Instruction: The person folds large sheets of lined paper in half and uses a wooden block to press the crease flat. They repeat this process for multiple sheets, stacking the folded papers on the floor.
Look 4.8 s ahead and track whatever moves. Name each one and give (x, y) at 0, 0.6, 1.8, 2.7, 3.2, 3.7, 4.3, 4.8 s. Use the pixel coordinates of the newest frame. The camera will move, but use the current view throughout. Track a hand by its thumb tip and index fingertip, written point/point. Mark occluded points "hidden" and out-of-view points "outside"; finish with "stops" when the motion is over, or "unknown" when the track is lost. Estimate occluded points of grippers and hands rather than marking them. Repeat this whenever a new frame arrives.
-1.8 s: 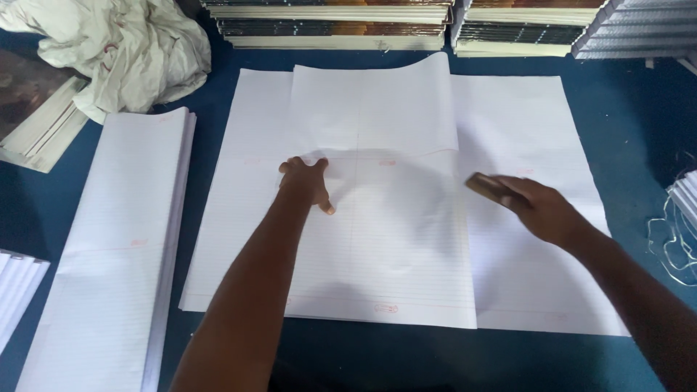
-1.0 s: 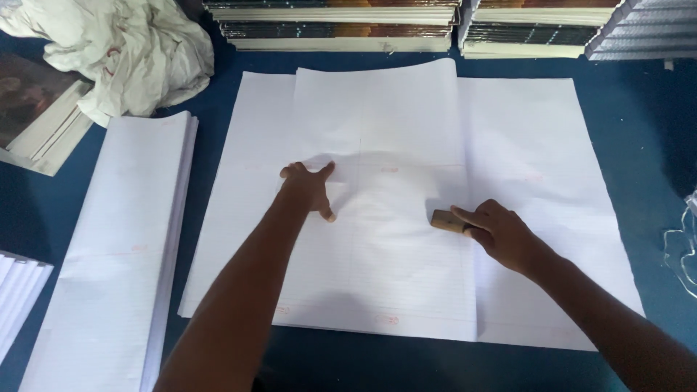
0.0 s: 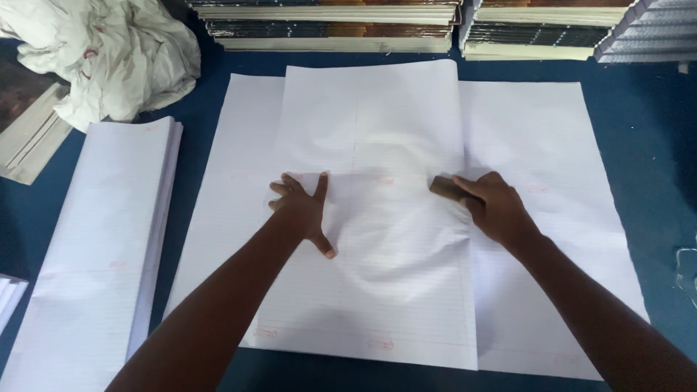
dark wooden block: (460, 194) (457, 139) (452, 80) (466, 157) (468, 207) (469, 256) (475, 303) (479, 349)
left hand: (331, 259)/(321, 172) (330, 262)/(321, 174) (335, 263)/(322, 176) (336, 259)/(326, 173) (335, 260)/(325, 176) (334, 254)/(324, 172) (340, 252)/(312, 179) (341, 250)/(309, 182)
right hand: (465, 203)/(454, 177) (460, 149)/(455, 124) (456, 89)/(456, 72) (469, 165)/(459, 142) (473, 211)/(459, 187) (474, 254)/(459, 230) (481, 295)/(461, 269) (480, 336)/(457, 309)

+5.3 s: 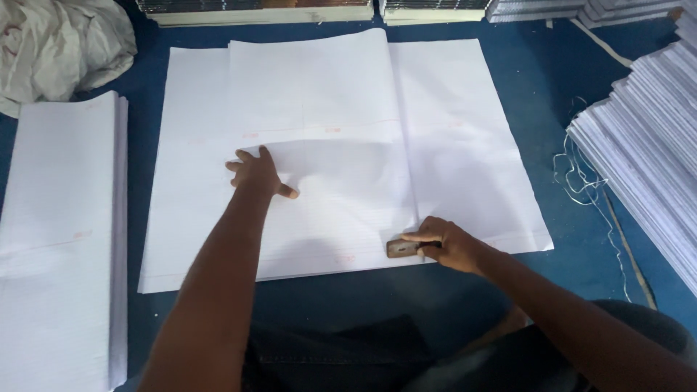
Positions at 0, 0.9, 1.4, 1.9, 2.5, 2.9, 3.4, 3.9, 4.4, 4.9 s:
dark wooden block: (416, 248) (462, 194) hidden hidden hidden (463, 194) stops
folded bunch of lined paper sheets: (319, 145) (319, 145) (316, 146) (311, 148) (330, 141) (319, 142) (314, 142) (308, 142) (303, 142) (296, 143)
left hand: (297, 196)/(258, 146) (293, 200)/(256, 149) (270, 185)/(245, 158) (227, 178)/(217, 181) (261, 173)/(251, 176) (260, 173)/(251, 178) (256, 172)/(253, 180) (261, 172)/(256, 175) (254, 171)/(255, 168) (256, 163)/(256, 168)
right hand: (421, 253)/(398, 234) (459, 197)/(462, 177) (429, 172)/(435, 165) (391, 150)/(395, 152) (383, 128)/(386, 110) (340, 138)/(357, 120) (331, 168)/(355, 128) (329, 163)/(349, 125) (321, 162)/(327, 128) (309, 165)/(317, 130)

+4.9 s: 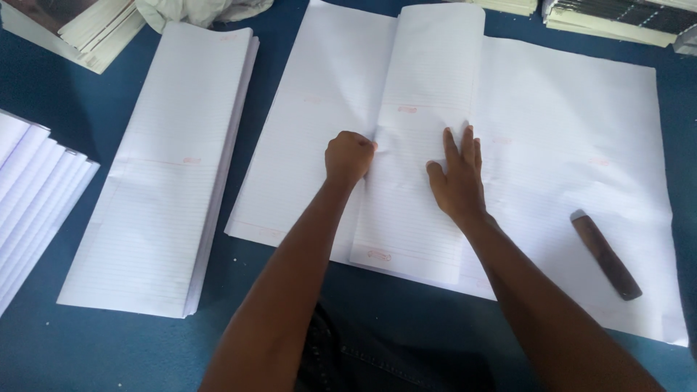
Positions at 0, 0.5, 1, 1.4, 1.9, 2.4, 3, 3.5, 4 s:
left hand: (374, 145)/(371, 151) (370, 144)/(368, 149) (369, 144)/(369, 149) (370, 147)/(367, 152) (367, 144)/(364, 153) (381, 156)/(382, 132) (386, 150)/(396, 127) (431, 162)/(408, 123) (432, 161)/(409, 122)
right hand: (430, 165)/(449, 131) (428, 165)/(448, 132) (428, 166)/(447, 133) (425, 169)/(445, 135) (421, 167)/(443, 133) (424, 172)/(443, 140) (421, 174)/(441, 143) (432, 181)/(440, 148) (578, 215)/(582, 191)

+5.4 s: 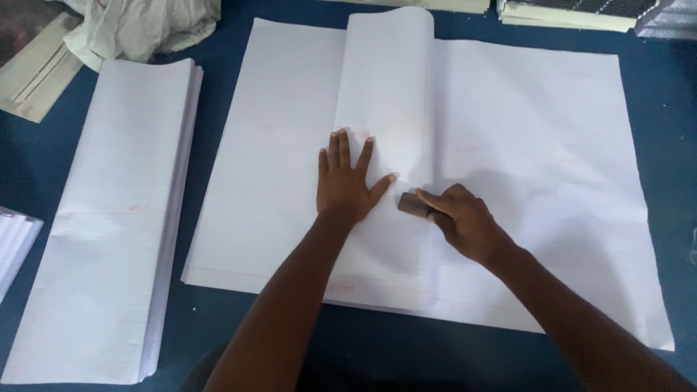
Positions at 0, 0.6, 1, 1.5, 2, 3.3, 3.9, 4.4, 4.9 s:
dark wooden block: (431, 211) (430, 174) (426, 135) (429, 94) (431, 60) (435, 65) (435, 120) (435, 161) (437, 211)
left hand: (395, 177)/(368, 136) (396, 181)/(378, 138) stops
right hand: (430, 216)/(414, 188) (428, 184)/(417, 159) (429, 145)/(421, 120) (431, 108)/(427, 82) (433, 76)/(432, 51) (436, 78)/(433, 54) (433, 130)/(427, 106) (433, 168)/(423, 142) (431, 212)/(417, 187)

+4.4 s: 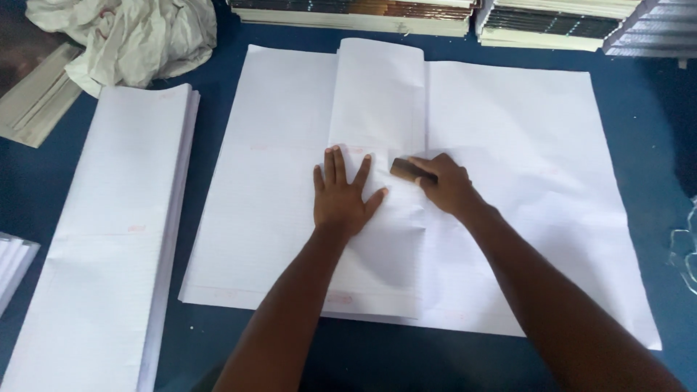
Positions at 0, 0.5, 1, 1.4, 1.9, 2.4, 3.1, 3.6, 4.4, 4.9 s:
dark wooden block: (419, 175) (421, 219) (424, 219) (424, 220) (423, 220) (422, 227) (419, 200) (416, 197) (421, 243) (424, 284)
left hand: (386, 192)/(366, 156) (384, 190)/(366, 155) (369, 198)/(339, 164) (337, 220)/(317, 229) (332, 227)/(317, 226) (332, 227)/(317, 230) (335, 224)/(319, 229) (337, 227)/(341, 184) (339, 271)/(333, 192) (337, 269)/(335, 190)
right hand: (419, 181)/(409, 157) (419, 224)/(405, 200) (422, 228)/(410, 202) (420, 226)/(409, 200) (419, 227)/(410, 201) (422, 234)/(411, 209) (415, 206)/(413, 182) (416, 205)/(404, 182) (424, 247)/(409, 225) (429, 288)/(409, 266)

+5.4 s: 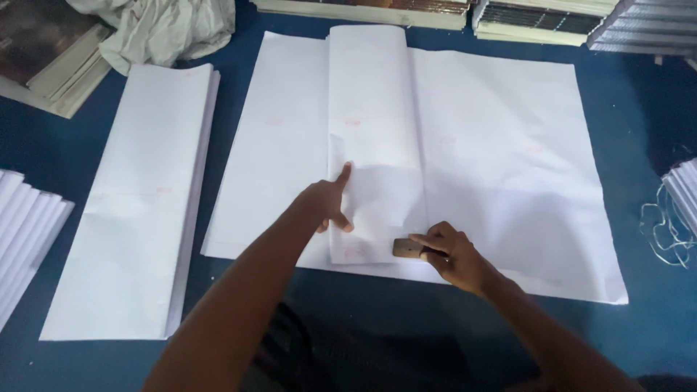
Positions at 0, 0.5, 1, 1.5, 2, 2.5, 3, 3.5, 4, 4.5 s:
dark wooden block: (425, 250) (420, 180) (409, 108) (407, 71) (404, 76) (351, 108) (349, 108) (338, 140) (347, 186) (347, 233)
left hand: (343, 233)/(345, 162) (346, 233)/(344, 161) (351, 239)/(348, 166) (351, 233)/(349, 161) (348, 231)/(346, 160) (349, 221)/(328, 156) (318, 95)/(323, 72) (329, 124)/(335, 116) (329, 122)/(333, 95) (331, 125)/(334, 100)
right hand: (429, 255)/(409, 235) (422, 184)/(411, 165) (407, 114)/(402, 94) (406, 77)/(404, 59) (402, 83)/(400, 63) (350, 112)/(342, 93) (345, 114)/(337, 96) (339, 143)/(323, 123) (338, 194)/(323, 178) (341, 237)/(323, 221)

